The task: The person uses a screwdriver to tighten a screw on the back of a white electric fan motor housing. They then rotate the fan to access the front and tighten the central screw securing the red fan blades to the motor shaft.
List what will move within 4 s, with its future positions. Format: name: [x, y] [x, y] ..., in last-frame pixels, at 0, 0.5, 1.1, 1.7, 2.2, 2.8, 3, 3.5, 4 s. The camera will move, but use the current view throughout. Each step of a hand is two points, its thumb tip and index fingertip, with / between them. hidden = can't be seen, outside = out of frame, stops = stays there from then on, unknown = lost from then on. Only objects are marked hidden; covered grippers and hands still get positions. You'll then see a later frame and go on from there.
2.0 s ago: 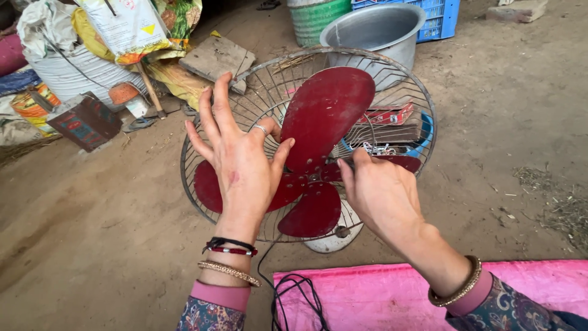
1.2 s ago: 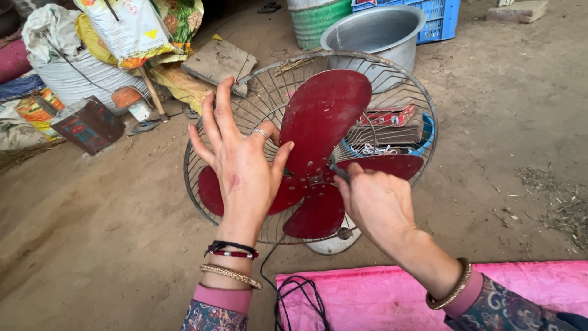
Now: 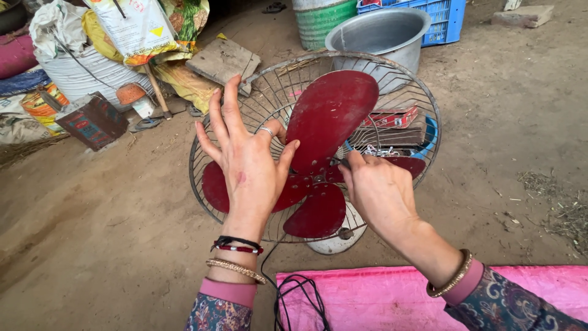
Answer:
small dark metal hand tool: [341, 163] [347, 165] [336, 167] [335, 167] [335, 172] [371, 152] [375, 159] [373, 166] [374, 156]
right hand: [345, 169]/[354, 166] [345, 163]/[353, 162] [340, 174]/[347, 173] [342, 180]/[346, 176] [354, 191]/[341, 175] [370, 161]/[376, 146] [374, 166]/[380, 155] [372, 172]/[378, 164] [377, 162]/[381, 150]

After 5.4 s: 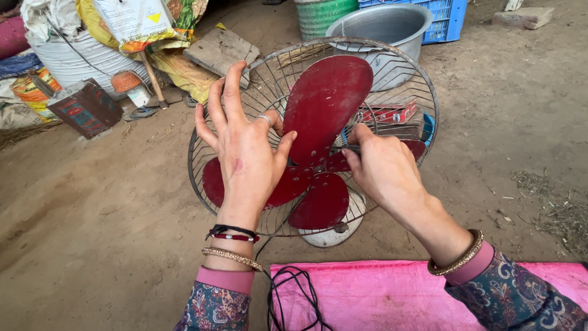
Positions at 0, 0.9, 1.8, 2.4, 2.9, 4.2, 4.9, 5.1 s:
small dark metal hand tool: [348, 148] [361, 151] [353, 147] [341, 146] stops
right hand: [347, 151]/[355, 140] [357, 151]/[362, 143] [350, 150]/[356, 142] [344, 146]/[359, 152] [346, 149]/[359, 155] [348, 145]/[360, 149] stops

